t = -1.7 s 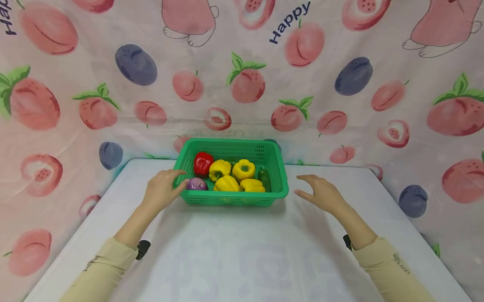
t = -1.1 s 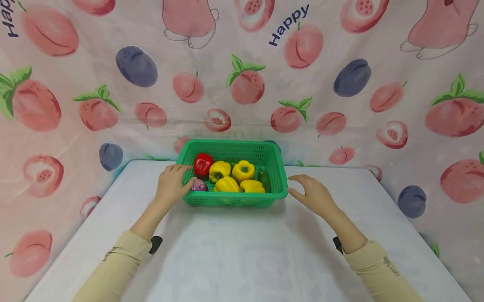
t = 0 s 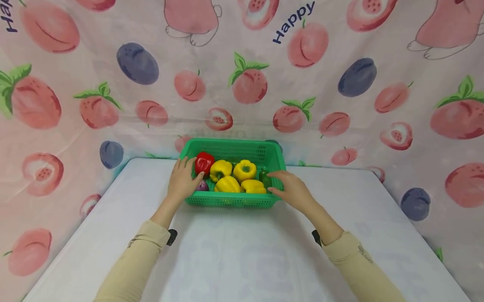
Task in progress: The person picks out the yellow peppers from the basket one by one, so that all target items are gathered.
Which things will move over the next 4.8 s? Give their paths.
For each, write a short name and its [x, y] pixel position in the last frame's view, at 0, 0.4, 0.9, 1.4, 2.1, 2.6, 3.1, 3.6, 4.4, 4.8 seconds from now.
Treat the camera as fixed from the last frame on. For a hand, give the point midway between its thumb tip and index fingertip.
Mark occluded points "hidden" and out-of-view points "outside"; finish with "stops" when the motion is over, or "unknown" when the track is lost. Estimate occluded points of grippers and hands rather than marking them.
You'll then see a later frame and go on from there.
right hand: [269, 182] [265, 179] [259, 182] [256, 184] [254, 186] [251, 187] stops

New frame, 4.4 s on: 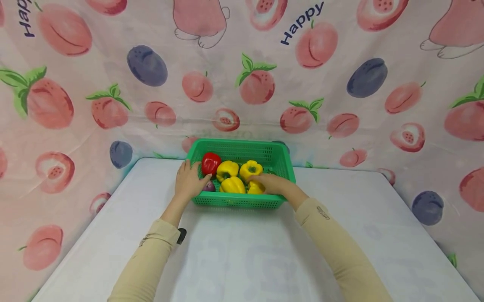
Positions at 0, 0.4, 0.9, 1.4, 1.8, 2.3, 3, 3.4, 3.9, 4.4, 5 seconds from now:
yellow bell pepper: [256, 189] [258, 188] [259, 185] [259, 182] [262, 179] [268, 179] [281, 178] [292, 174] [303, 172] [308, 173] [310, 164]
right hand: [253, 188] [254, 187] [258, 183] [258, 179] [261, 177] [267, 175] [282, 173] [294, 171] [305, 168] [311, 167] [311, 157]

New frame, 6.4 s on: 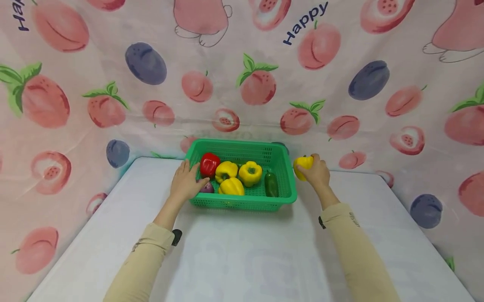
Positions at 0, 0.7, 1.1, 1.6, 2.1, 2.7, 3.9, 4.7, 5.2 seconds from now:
yellow bell pepper: [304, 168] [303, 178] stops
right hand: [306, 160] [304, 170] [303, 171] [301, 172] [301, 172] [301, 173] [306, 171] [305, 167] [291, 163]

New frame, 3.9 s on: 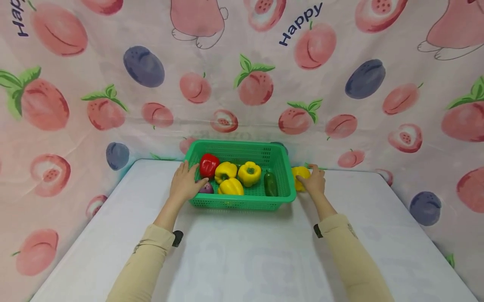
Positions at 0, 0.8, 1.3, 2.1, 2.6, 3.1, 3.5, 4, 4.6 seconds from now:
right hand: [304, 171] [304, 166] [289, 163] [264, 166] [251, 171] [239, 178] [232, 183] [228, 182] [228, 185]

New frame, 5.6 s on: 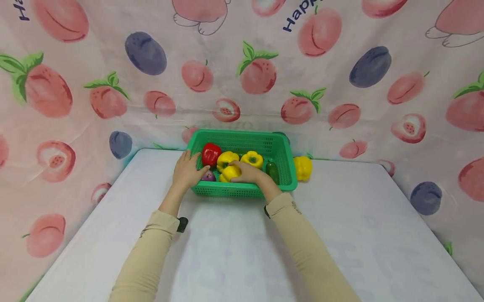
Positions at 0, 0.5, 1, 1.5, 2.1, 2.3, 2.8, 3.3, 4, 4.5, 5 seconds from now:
yellow bell pepper: [231, 174] [229, 172] [230, 165] [230, 166] [232, 162] [237, 162] [242, 167] [252, 176] [269, 181] [281, 179] [297, 178]
right hand: [230, 173] [228, 169] [230, 162] [231, 162] [233, 157] [236, 157] [244, 162] [253, 172] [271, 178] [282, 176] [299, 175]

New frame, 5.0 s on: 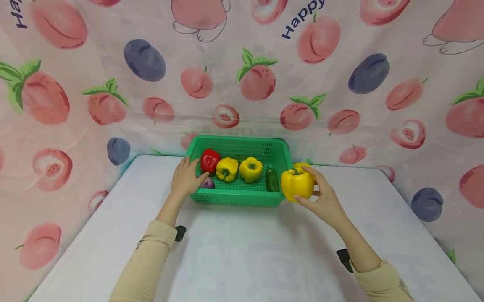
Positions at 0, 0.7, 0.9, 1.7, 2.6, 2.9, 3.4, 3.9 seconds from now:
yellow bell pepper: [297, 185] [308, 177] [310, 176] [319, 172] [325, 172] [324, 174] stops
right hand: [299, 182] [310, 174] [313, 172] [320, 165] [325, 167] stops

